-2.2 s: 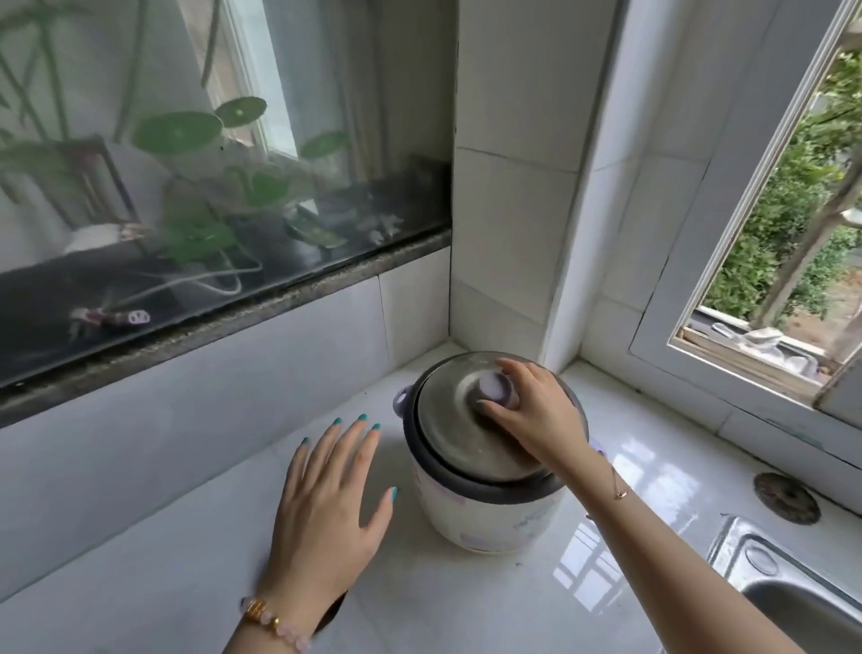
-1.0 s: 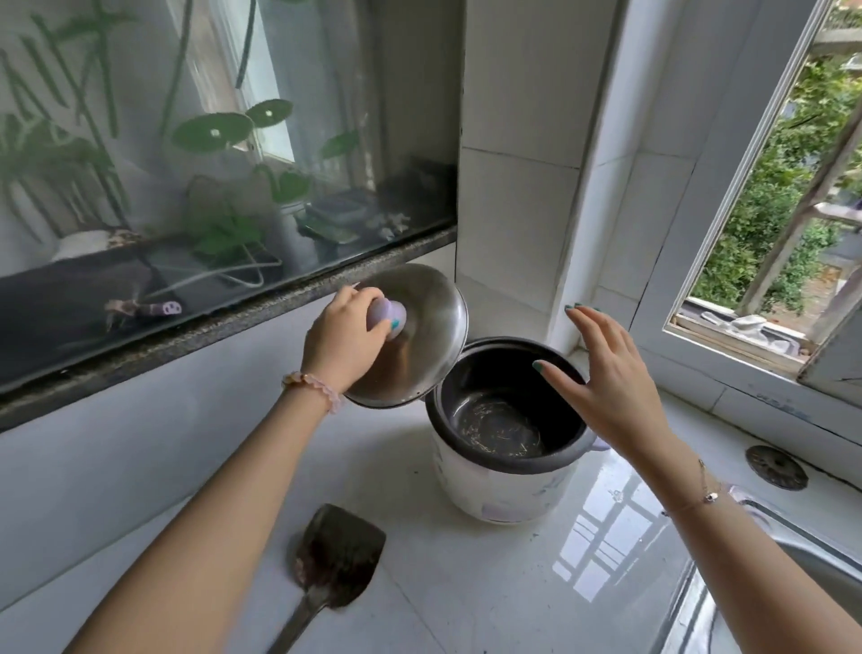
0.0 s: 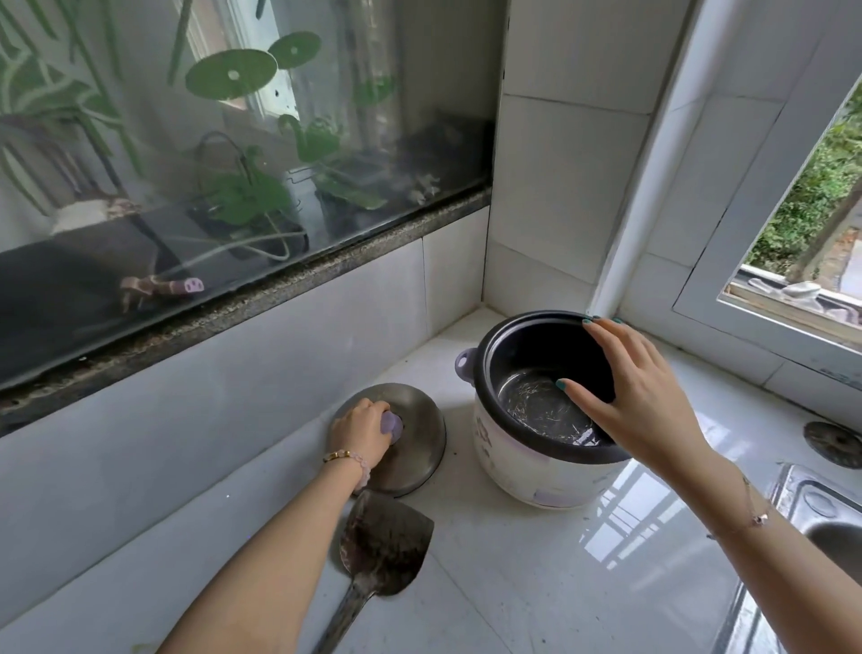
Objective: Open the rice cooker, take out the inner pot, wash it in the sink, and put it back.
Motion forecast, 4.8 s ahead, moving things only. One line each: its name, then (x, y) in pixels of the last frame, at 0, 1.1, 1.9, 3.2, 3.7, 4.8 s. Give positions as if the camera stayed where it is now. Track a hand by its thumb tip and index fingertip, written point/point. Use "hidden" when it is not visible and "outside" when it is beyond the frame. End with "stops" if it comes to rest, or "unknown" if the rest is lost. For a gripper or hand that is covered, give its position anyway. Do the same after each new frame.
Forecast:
inner pot with black interior: (558, 388) (569, 387) (730, 382) outside outside outside
left hand: (384, 421)/(388, 410) (478, 338)/(487, 340) (572, 300)/(593, 304) outside outside outside
right hand: (566, 376)/(585, 324) (652, 373)/(655, 357) outside outside outside outside

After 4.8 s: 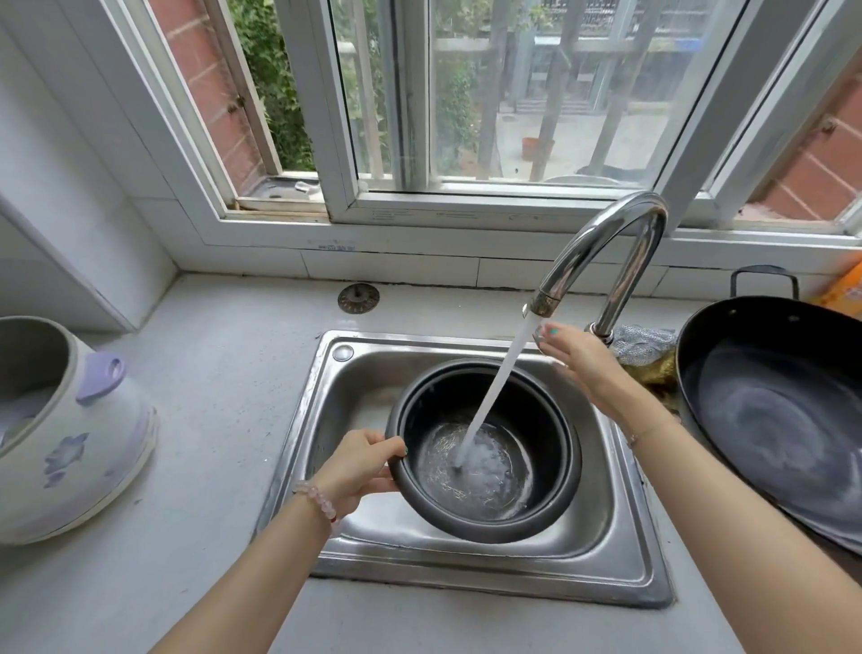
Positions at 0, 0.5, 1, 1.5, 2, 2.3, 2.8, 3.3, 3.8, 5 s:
inner pot with black interior: (482, 450) (460, 454) (514, 442) (468, 446) (455, 450) (468, 467) (473, 471) (494, 444) (438, 460) (495, 442)
left hand: (406, 452)/(405, 446) (382, 461)/(381, 458) (427, 433)/(436, 425) (390, 423)/(395, 421) (372, 440)/(387, 433) (382, 454)/(394, 446) (387, 463)/(398, 455) (417, 473)/(426, 454) (376, 400)/(378, 406) (411, 450)/(416, 445)
right hand: (547, 334)/(536, 327) (529, 459)/(520, 449) (589, 469)/(580, 454) (549, 467)/(539, 439) (533, 460)/(523, 440) (550, 474)/(538, 456) (559, 480)/(543, 462) (569, 424)/(566, 392) (528, 492)/(512, 487) (553, 436)/(550, 411)

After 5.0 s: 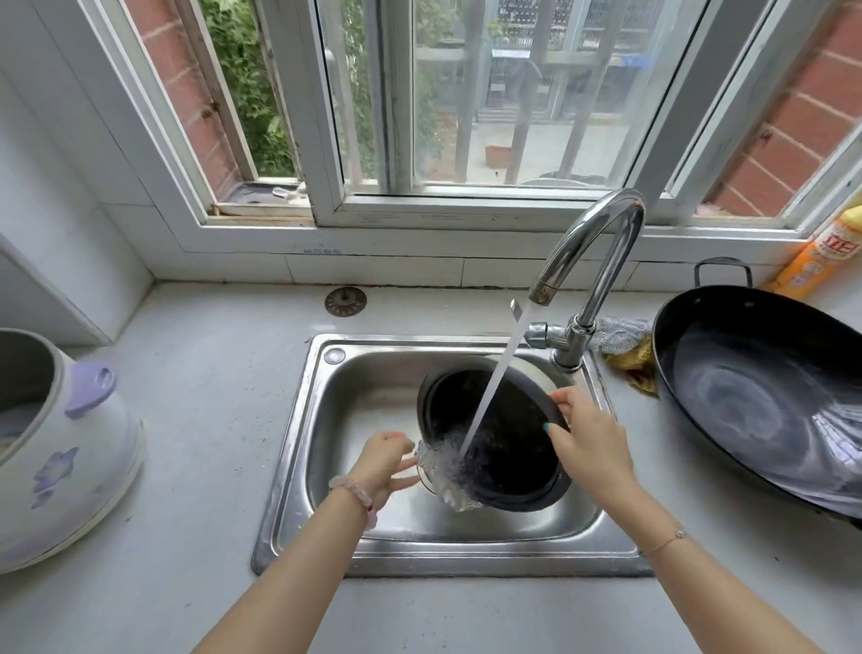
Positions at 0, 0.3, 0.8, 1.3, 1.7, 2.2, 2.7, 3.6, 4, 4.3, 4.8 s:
inner pot with black interior: (494, 432) (494, 417) (487, 428) (464, 419) (486, 437) (477, 439) (479, 450) (462, 431) (458, 425) (468, 426) (460, 423)
left hand: (412, 446)/(416, 440) (431, 391)/(455, 405) (433, 449)/(445, 450) (407, 467)/(421, 461) (421, 513)/(440, 514) (417, 514)/(437, 503) (406, 503)/(424, 495) (382, 452)/(382, 438) (379, 457)/(380, 442) (396, 479)/(404, 468) (403, 415)/(410, 412)
right hand: (550, 421)/(545, 398) (546, 443)/(535, 414) (521, 466)/(509, 439) (539, 439)/(517, 443) (531, 431)/(521, 430) (511, 450)/(502, 434) (531, 485)/(517, 468) (509, 493)/(498, 483) (513, 474)/(500, 466) (529, 454)/(516, 445) (507, 492)/(495, 490)

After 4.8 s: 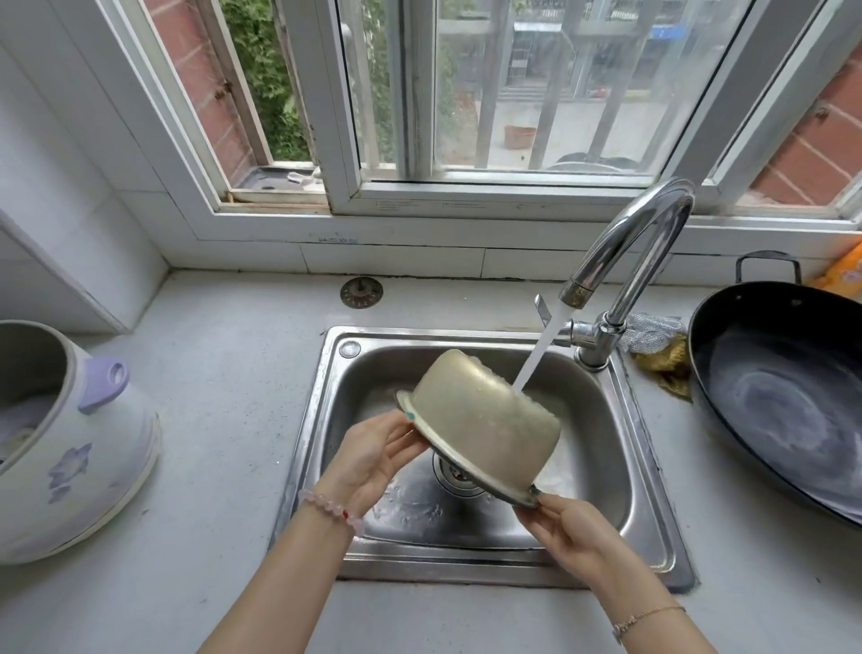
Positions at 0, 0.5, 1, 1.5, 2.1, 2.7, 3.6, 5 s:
inner pot with black interior: (480, 426) (483, 433) (492, 442) (488, 439) (487, 428) (487, 434) (477, 421) (441, 366)
left hand: (420, 418)/(427, 415) (450, 391)/(446, 392) (406, 404)/(398, 389) (420, 453)/(427, 448) (426, 454)/(422, 440) (423, 461)/(417, 447) (410, 454)/(408, 435) (327, 428)/(340, 426)
right hand: (527, 498)/(515, 497) (506, 489)/(518, 476) (554, 470)/(562, 488) (548, 478)/(554, 487) (573, 419)/(574, 429) (546, 308)/(538, 298) (548, 381)/(540, 389) (535, 398)/(527, 392)

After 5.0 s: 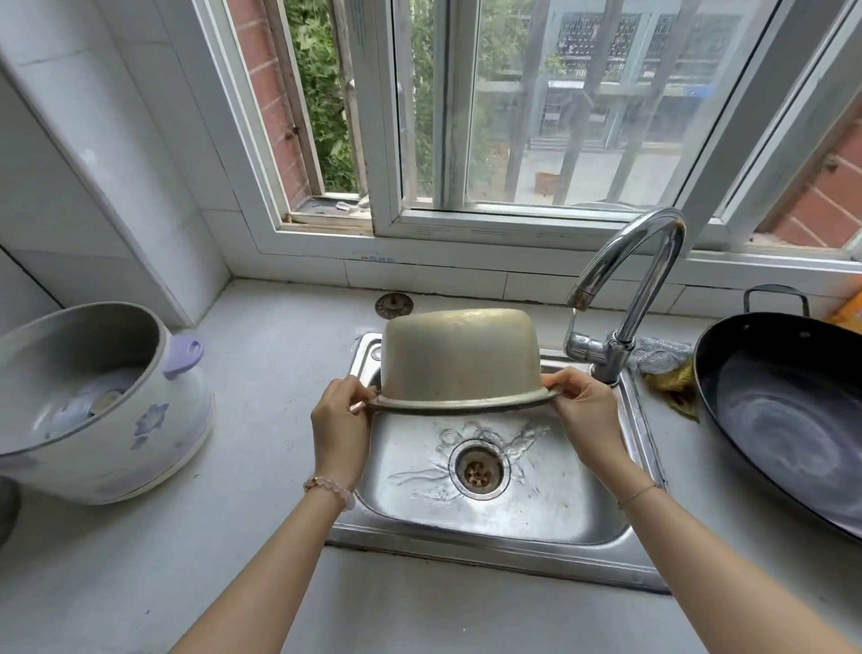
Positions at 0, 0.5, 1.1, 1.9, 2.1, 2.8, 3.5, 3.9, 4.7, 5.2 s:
steel lid with purple knob: (4, 510) (4, 510) (4, 510) (4, 510) (4, 510) (4, 510) outside outside outside outside
inner pot with black interior: (462, 361) (455, 388) (366, 402) (26, 298) (32, 322) (67, 370) (67, 388) stops
left hand: (361, 408)/(373, 403) (378, 417)/(375, 397) (254, 433)/(258, 420) outside outside outside outside outside outside outside
right hand: (545, 398)/(537, 389) (531, 403)/(527, 376) (438, 360)/(424, 346) (138, 261)/(130, 246) (124, 284)/(135, 267) (129, 328)/(138, 321) (105, 343)/(120, 302) (112, 360)/(119, 316) (81, 355)/(83, 316) (171, 346)/(179, 302)

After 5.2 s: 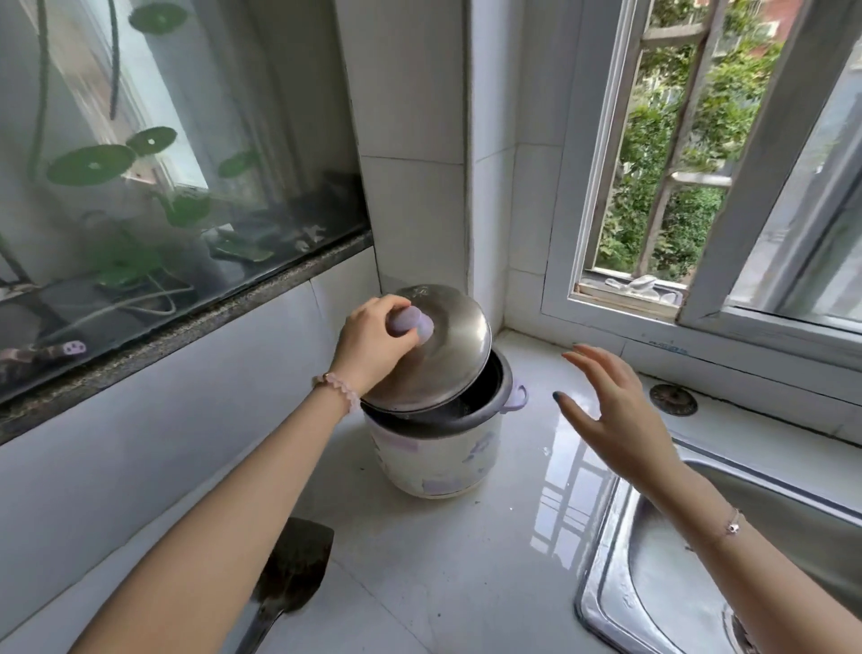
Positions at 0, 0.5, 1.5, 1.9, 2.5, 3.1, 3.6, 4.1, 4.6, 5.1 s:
steel lid with purple knob: (423, 347) (442, 370) (438, 374) (432, 373) (432, 373) (434, 378) (493, 385) (761, 524) hidden hidden
inner pot with black interior: (442, 402) (442, 402) (442, 402) (442, 402) (442, 402) (430, 411) (482, 423) (731, 588) outside hidden
white rice cooker body with purple handles: (434, 429) (434, 429) (434, 429) (434, 429) (434, 429) (432, 439) (474, 462) (687, 619) outside hidden
left hand: (414, 331)/(410, 308) (443, 352)/(437, 339) (430, 351)/(434, 339) (386, 337)/(385, 316) (335, 369)/(349, 371) (355, 387)/(360, 379) (393, 375)/(398, 371) (581, 436)/(600, 447) outside unknown
right hand: (554, 395)/(562, 358) (619, 428)/(626, 391) (575, 414)/(587, 370) (556, 408)/(565, 367) (522, 386)/(509, 384) (516, 398)/(513, 393) (584, 415)/(589, 420) outside unknown

